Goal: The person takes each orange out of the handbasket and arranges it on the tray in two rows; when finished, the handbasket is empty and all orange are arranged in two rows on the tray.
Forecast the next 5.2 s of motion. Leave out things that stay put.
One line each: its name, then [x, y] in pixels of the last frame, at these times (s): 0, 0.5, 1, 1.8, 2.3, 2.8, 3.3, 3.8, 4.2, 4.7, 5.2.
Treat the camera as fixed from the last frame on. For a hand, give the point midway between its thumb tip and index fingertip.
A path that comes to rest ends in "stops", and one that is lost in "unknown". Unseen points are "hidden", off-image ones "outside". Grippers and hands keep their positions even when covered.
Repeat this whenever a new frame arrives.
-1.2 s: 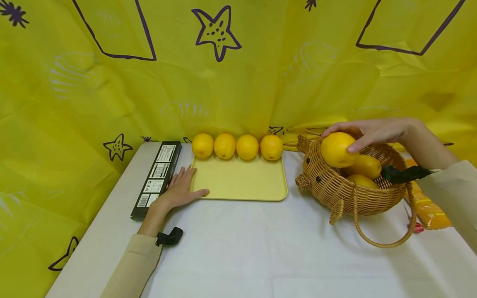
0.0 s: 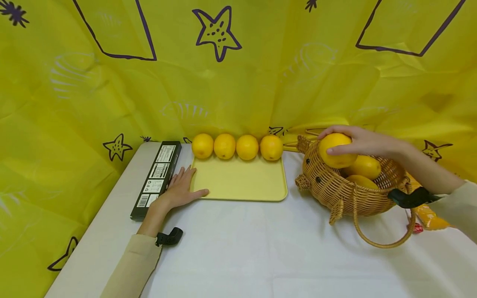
orange: [338, 151] [336, 152] [303, 164] [263, 165] [249, 154] [224, 152] [207, 158] [204, 164] [199, 167] stops
right hand: [327, 144] [326, 146] [299, 158] [263, 158] [251, 144] [222, 148] [206, 157] [203, 164] [197, 164] stops

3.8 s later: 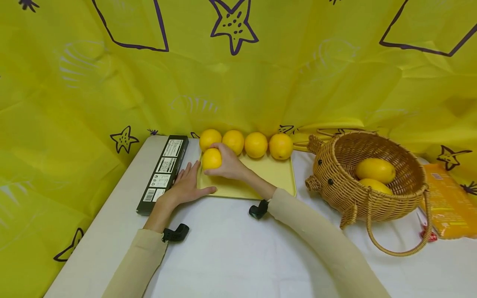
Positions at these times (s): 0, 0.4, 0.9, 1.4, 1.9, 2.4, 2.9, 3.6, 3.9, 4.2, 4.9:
right hand: [211, 160] [205, 161] [204, 160] [204, 158] [208, 158] [215, 147] [221, 131] [228, 127] [242, 128] [311, 111] [363, 138]

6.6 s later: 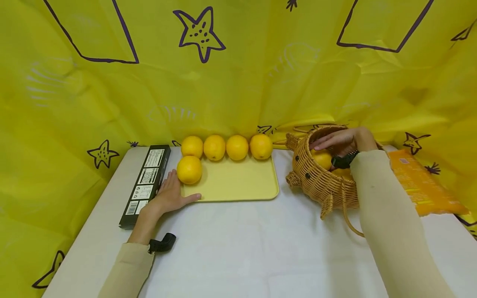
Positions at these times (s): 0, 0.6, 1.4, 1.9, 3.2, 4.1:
orange: [322, 160] [321, 159] [322, 153] [325, 152] [282, 129] [212, 154]
right hand: [315, 150] [316, 150] [315, 142] [318, 143] [287, 119] [211, 154]

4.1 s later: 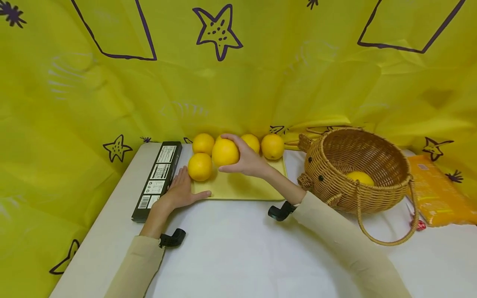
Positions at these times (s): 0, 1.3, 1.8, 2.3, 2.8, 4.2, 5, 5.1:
orange: [225, 153] [223, 165] stops
right hand: [224, 152] [224, 164] [227, 162] [285, 179] [324, 180] [337, 177] [353, 169] [357, 164]

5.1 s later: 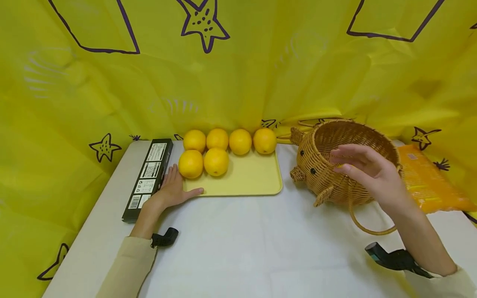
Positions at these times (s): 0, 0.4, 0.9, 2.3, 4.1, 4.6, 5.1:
right hand: [348, 157] [341, 127] [337, 138] [329, 161] unknown

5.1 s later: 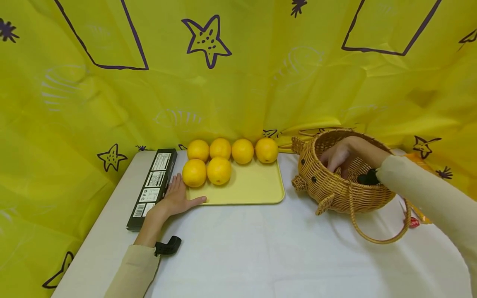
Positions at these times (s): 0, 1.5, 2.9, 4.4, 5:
orange: hidden [311, 166] [271, 194] [261, 198] [264, 183]
right hand: [324, 180] [323, 150] [276, 189] [264, 193] [265, 178]

